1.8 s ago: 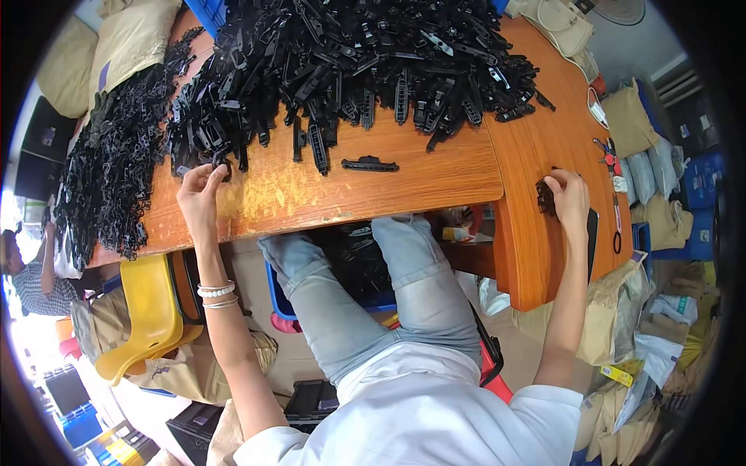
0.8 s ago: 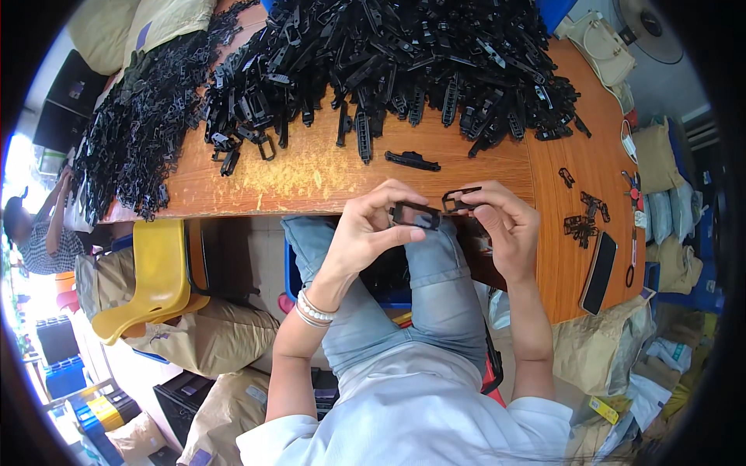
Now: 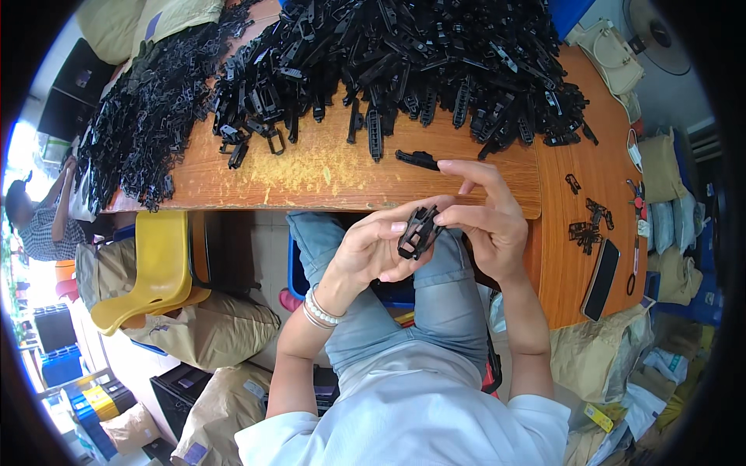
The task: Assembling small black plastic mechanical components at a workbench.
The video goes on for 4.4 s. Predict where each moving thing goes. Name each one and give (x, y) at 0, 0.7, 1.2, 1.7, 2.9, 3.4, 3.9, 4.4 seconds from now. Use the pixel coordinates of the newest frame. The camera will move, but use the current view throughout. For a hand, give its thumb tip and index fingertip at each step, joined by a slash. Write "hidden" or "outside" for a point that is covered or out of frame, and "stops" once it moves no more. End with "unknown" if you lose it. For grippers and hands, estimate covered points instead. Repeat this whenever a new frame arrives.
black plastic latch housing: (418, 233) (475, 194) (440, 217) (441, 191) (448, 214) (456, 222) (438, 230) (397, 253)
long black plastic cover: (418, 160) (418, 160) (418, 160) (418, 160) (418, 160) (441, 194) (436, 212) hidden
left hand: (401, 218)/(444, 199) (395, 136)/(398, 136) (355, 31)/(342, 25) (393, 150)/(394, 142) (437, 208)/(435, 209) (438, 187)/(443, 181) (427, 241)/(437, 203) (355, 190)/(354, 179)
right hand: (448, 218)/(436, 218) (490, 209)/(488, 202) (459, 222)/(452, 220) (460, 201)/(451, 194) (461, 221)/(459, 203) (477, 224)/(475, 208) (452, 227)/(453, 199) (424, 250)/(416, 231)

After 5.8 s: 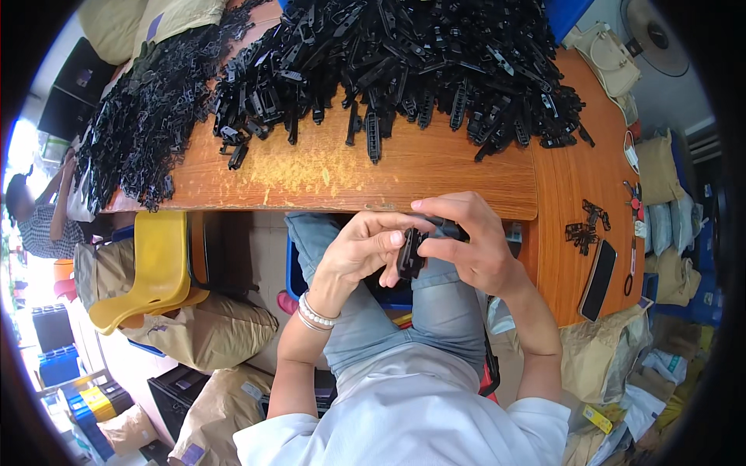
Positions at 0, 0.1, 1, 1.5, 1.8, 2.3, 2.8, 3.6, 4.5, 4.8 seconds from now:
black plastic latch housing: (410, 252) (410, 251) (430, 222) (415, 229) (413, 230) (432, 184) (409, 195) (412, 207) (403, 219) hidden
long black plastic cover: hidden hidden hidden hidden hidden hidden hidden (322, 133) (404, 210) hidden
left hand: (400, 229)/(425, 224) (399, 230)/(425, 224) (337, 45)/(332, 44) (348, 28)/(338, 28) (339, 20)/(331, 19) (394, 161)/(404, 187) (423, 207)/(418, 204) (313, 142)/(315, 131) (399, 231)/(400, 196) (349, 153)/(348, 147)
right hand: (436, 252)/(427, 246) (434, 251)/(426, 243) (449, 230)/(446, 230) (431, 239)/(428, 236) (428, 241)/(425, 236) (446, 194)/(445, 188) (424, 213)/(433, 207) (430, 218)/(429, 203) (423, 226)/(418, 199) (412, 238)/(400, 222)

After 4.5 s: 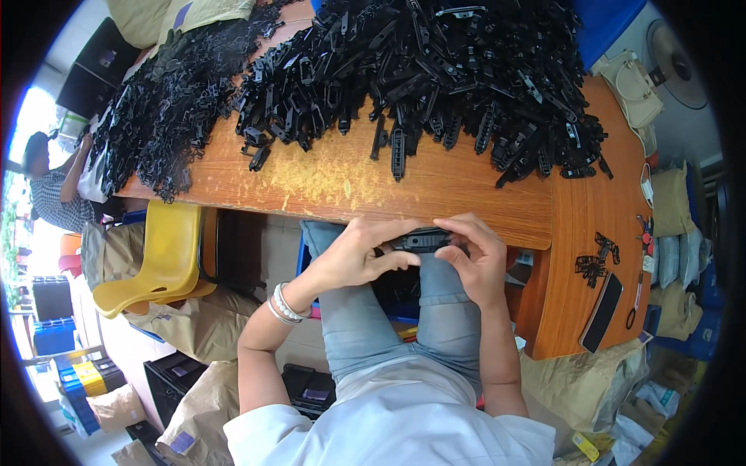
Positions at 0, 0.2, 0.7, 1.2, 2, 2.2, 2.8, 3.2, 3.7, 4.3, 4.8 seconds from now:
black plastic latch housing: hidden hidden hidden hidden (339, 102) (401, 160) (432, 214) (428, 224) (479, 217) (464, 237) (458, 210)
small dark metal clip: hidden hidden hidden hidden (597, 230) (597, 207) (445, 217) (431, 223) hidden hidden hidden
left hand: (415, 250)/(420, 216) (372, 166)/(371, 160) (329, 69)/(323, 67) (321, 67)/(312, 71) (333, 99)/(342, 98) (392, 156)/(407, 131) (423, 202)/(437, 188) (427, 239)/(433, 213) (437, 193)/(437, 194) (377, 41)/(367, 39) (417, 172)/(426, 176)
right hand: (438, 248)/(437, 221) (426, 257)/(416, 241) (434, 271)/(425, 266) (463, 277)/(456, 271) (596, 235)/(600, 225) (588, 209)/(592, 200) (453, 233)/(452, 224) (450, 240)/(448, 230) (480, 239)/(480, 226) (473, 245)/(470, 238) (474, 220)/(471, 211)

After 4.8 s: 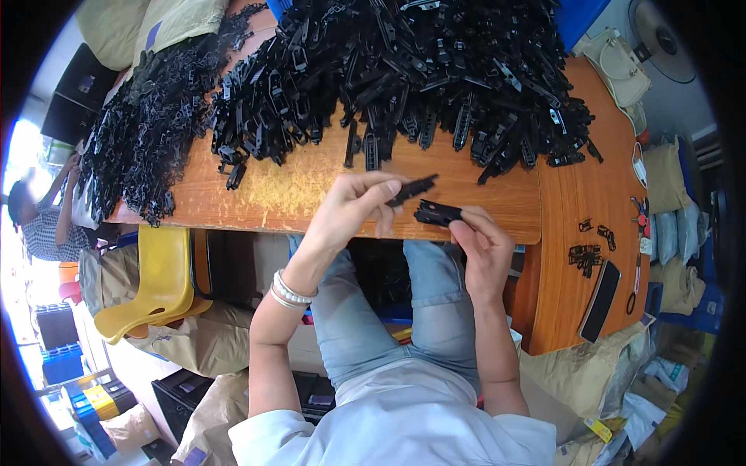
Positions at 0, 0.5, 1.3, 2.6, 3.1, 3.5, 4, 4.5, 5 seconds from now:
black plastic latch housing: (438, 214) (425, 219) (430, 228) (415, 254) hidden hidden hidden hidden hidden
black plastic latch housing: hidden hidden hidden hidden hidden (303, 141) (380, 190) (411, 215) (397, 219)
ribbed black plastic cover: (372, 151) (372, 151) (367, 151) (411, 249) hidden hidden hidden hidden hidden
small dark metal clip: (585, 225) (585, 225) (585, 225) (585, 225) (585, 225) (585, 225) (536, 202) hidden hidden
black plastic lever: (413, 189) (417, 211) hidden hidden hidden hidden hidden hidden hidden
left hand: (392, 179)/(402, 183) (400, 193)/(403, 233) (380, 161)/(359, 137) (403, 273)/(405, 241) (294, 142)/(295, 136) (297, 157)/(302, 142) (371, 194)/(375, 184) (412, 236)/(407, 189) (398, 232)/(393, 217)
right hand: (455, 224)/(451, 214) (437, 229)/(440, 223) (447, 237)/(448, 223) (426, 262)/(427, 239) (421, 280)/(412, 267) (537, 250)/(535, 247) (538, 212)/(541, 207) (421, 226)/(420, 220) (424, 240)/(421, 220)

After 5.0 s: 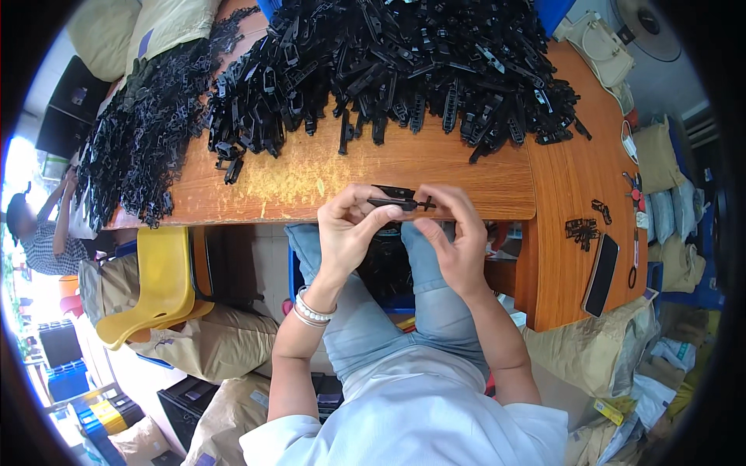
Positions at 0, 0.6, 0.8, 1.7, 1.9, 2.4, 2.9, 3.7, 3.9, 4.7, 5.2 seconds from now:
black plastic latch housing: (394, 198) (369, 190) (363, 190) (397, 228) (397, 238) (424, 213) (435, 190) (443, 185) (465, 172) (439, 194) (411, 215)
long black plastic cover: (345, 133) (345, 133) (345, 133) (345, 133) (345, 133) (345, 133) (345, 133) (345, 133) (345, 133) (345, 133) (405, 195)
left hand: (396, 211)/(390, 197) (379, 199)/(371, 194) (368, 197)/(362, 193) (407, 245)/(403, 231) (397, 247)/(394, 232) (394, 209)/(393, 199) (402, 180)/(399, 175) (439, 71)/(434, 77) (435, 137)/(437, 155) (397, 160)/(394, 171) (388, 191)/(391, 186)
right hand: (422, 216)/(418, 197) (440, 249)/(434, 260) (497, 242)/(482, 250) (416, 241)/(416, 217) (411, 246)/(413, 231) (435, 217)/(431, 218) (445, 195)/(447, 195) (456, 194)/(456, 188) (476, 182)/(473, 176) (449, 209)/(447, 195) (428, 224)/(427, 207)

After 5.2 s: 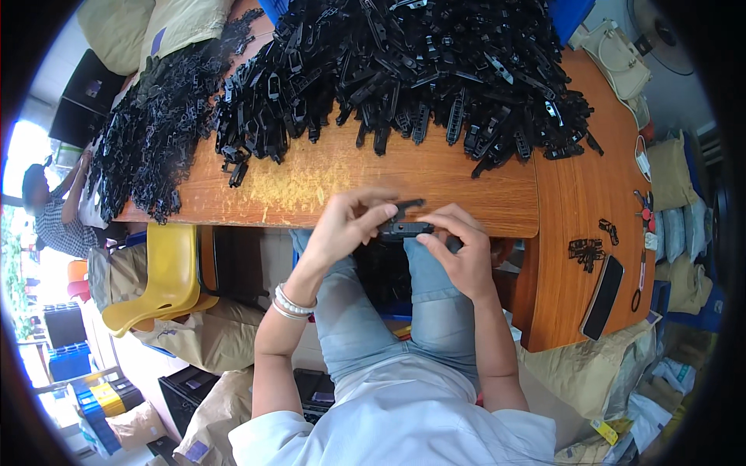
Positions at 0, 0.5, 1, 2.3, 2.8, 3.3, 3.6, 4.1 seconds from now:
black plastic latch housing: (407, 230) (409, 245) hidden hidden hidden hidden hidden hidden
black plastic latch housing: hidden hidden hidden (386, 219) (431, 266) (494, 244) (493, 242) (490, 215)
long black plastic cover: (402, 209) (404, 228) hidden hidden hidden hidden hidden hidden
left hand: (385, 204)/(389, 198) (404, 258)/(401, 230) (336, 169)/(333, 168) (380, 216)/(388, 194) (425, 248)/(450, 242) (467, 140)/(465, 138) (466, 59)/(457, 58) (432, 115)/(437, 116)
right hand: (423, 239)/(423, 222) (419, 243)/(422, 214) (409, 272)/(400, 258) (578, 237)/(577, 229) (453, 269)/(447, 263) (496, 261)/(495, 245) (495, 257)/(492, 241) (505, 226)/(495, 216)

